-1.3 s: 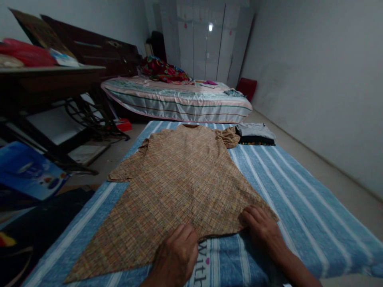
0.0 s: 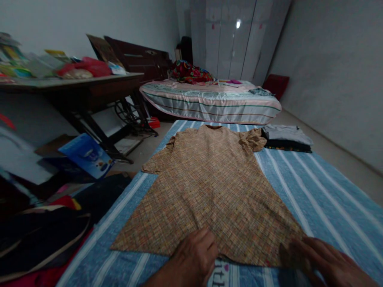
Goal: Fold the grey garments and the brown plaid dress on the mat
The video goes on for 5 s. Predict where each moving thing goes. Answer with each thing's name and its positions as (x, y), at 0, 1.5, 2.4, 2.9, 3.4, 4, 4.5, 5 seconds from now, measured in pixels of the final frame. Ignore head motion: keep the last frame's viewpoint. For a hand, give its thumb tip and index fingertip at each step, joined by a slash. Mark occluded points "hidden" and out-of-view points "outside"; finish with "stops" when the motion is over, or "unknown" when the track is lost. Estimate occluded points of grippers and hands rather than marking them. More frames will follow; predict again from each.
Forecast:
brown plaid dress: (211, 179) (210, 180) (205, 177) (205, 177) (205, 177) (203, 172) (202, 166) (202, 166)
left hand: (209, 258)/(214, 262) (126, 215)/(121, 217) (221, 205)/(218, 186) (225, 184)/(217, 170) (223, 177)/(215, 164) (220, 180)/(216, 168) (218, 180)/(216, 169) (217, 180)/(215, 169)
right hand: (304, 261)/(287, 245) (215, 255)/(209, 260) unknown

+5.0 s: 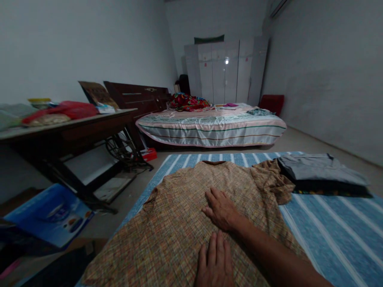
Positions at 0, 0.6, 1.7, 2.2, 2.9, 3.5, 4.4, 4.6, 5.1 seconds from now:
brown plaid dress: (206, 230) (206, 230) (207, 224) (206, 225) (207, 224) (210, 219) stops
left hand: (234, 273)/(228, 242) (212, 183)/(214, 186) (187, 171)/(186, 170) (182, 170)/(182, 166) (184, 168)/(183, 168) (201, 174)/(199, 172) (223, 180)/(226, 176) (225, 182)/(228, 178) (224, 173)/(227, 172)
right hand: (205, 208)/(207, 193) (204, 207)/(208, 190) (204, 207)/(208, 195) (205, 206)/(208, 196) (205, 206)/(208, 196) (205, 205)/(209, 195) (204, 205)/(209, 192) (204, 204)/(209, 194) (212, 198)/(211, 195)

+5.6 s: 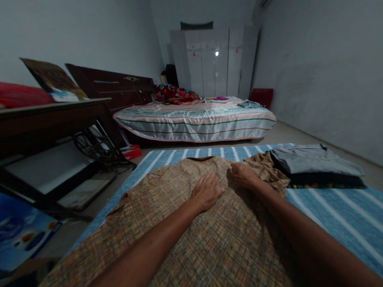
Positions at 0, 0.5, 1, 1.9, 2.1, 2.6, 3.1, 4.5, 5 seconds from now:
brown plaid dress: (195, 231) (196, 233) (196, 233) (196, 233) (196, 233) (196, 233) (196, 233) (187, 222) (183, 220)
left hand: (223, 189)/(220, 178) (222, 187)/(213, 175) (197, 178)/(199, 173) (190, 191)/(191, 181) (190, 193)/(190, 183) (171, 210)/(169, 197) (157, 247)/(157, 227) (279, 198)/(268, 197) (262, 189)/(261, 192)

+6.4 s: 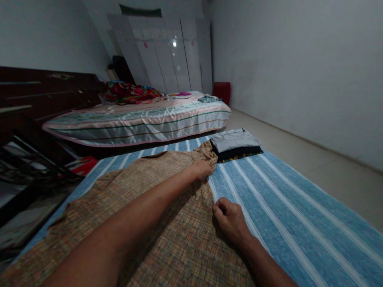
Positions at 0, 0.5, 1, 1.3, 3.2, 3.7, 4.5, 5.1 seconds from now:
brown plaid dress: (151, 220) (151, 221) (152, 221) (153, 223) (142, 229) (141, 229) (134, 236) (133, 245)
left hand: (203, 180)/(206, 180) (204, 179)/(207, 179) (207, 174)/(210, 174) (210, 173)/(213, 175) (206, 189)/(204, 178) (213, 193)/(206, 178) (205, 186)/(206, 180) (210, 199)/(210, 187)
right hand: (217, 207)/(217, 215) (217, 206)/(217, 215) (215, 210)/(217, 201) (220, 210)/(218, 204) (204, 179)/(209, 181) (207, 178)/(210, 173) (209, 216)/(203, 214) (219, 228)/(214, 218)

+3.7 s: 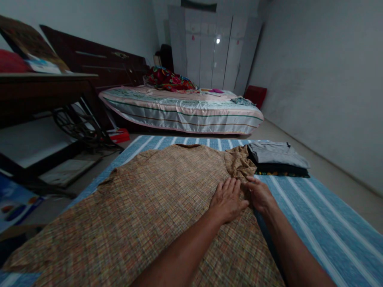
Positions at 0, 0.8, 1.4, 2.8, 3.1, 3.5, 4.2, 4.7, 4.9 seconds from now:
brown plaid dress: (168, 210) (165, 217) (165, 225) (171, 217) (171, 217) (171, 216) (169, 213) (163, 222) (163, 230)
left hand: (249, 201)/(240, 182) (241, 191)/(240, 184) (244, 207)/(244, 193) (240, 207)/(241, 197) (239, 207)/(241, 197) (236, 208)/(240, 194) (245, 213)/(243, 198) (249, 214)/(246, 199) (251, 216)/(249, 200)
right hand: (244, 183)/(245, 178) (249, 227)/(240, 221) (256, 244)/(248, 230) (252, 217)/(252, 219) (248, 208)/(248, 214) (244, 206)/(242, 210) (248, 202)/(251, 212) (255, 232)/(259, 235) (270, 276)/outside

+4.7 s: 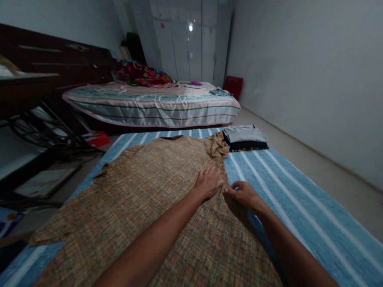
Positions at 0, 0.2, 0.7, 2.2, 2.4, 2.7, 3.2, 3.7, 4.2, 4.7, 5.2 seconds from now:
brown plaid dress: (155, 196) (156, 200) (157, 203) (156, 210) (155, 212) (156, 214) (157, 210) (156, 199) (156, 197) stops
left hand: (222, 181)/(221, 172) (223, 181)/(222, 172) (227, 182)/(224, 172) (224, 186)/(224, 177) (224, 186)/(225, 176) (225, 187)/(227, 177) (230, 179)/(226, 180) (226, 170)/(222, 166) (220, 166)/(216, 164) (221, 162)/(217, 161) (229, 163)/(225, 163)
right hand: (225, 190)/(229, 192) (233, 212)/(241, 217) (244, 229)/(258, 237) (259, 259)/(269, 269) (260, 262)/(270, 271) (261, 263)/(274, 274) (255, 263)/(266, 275) (208, 270)/(212, 283) (202, 274)/(203, 283) (215, 276)/outside (275, 271)/outside

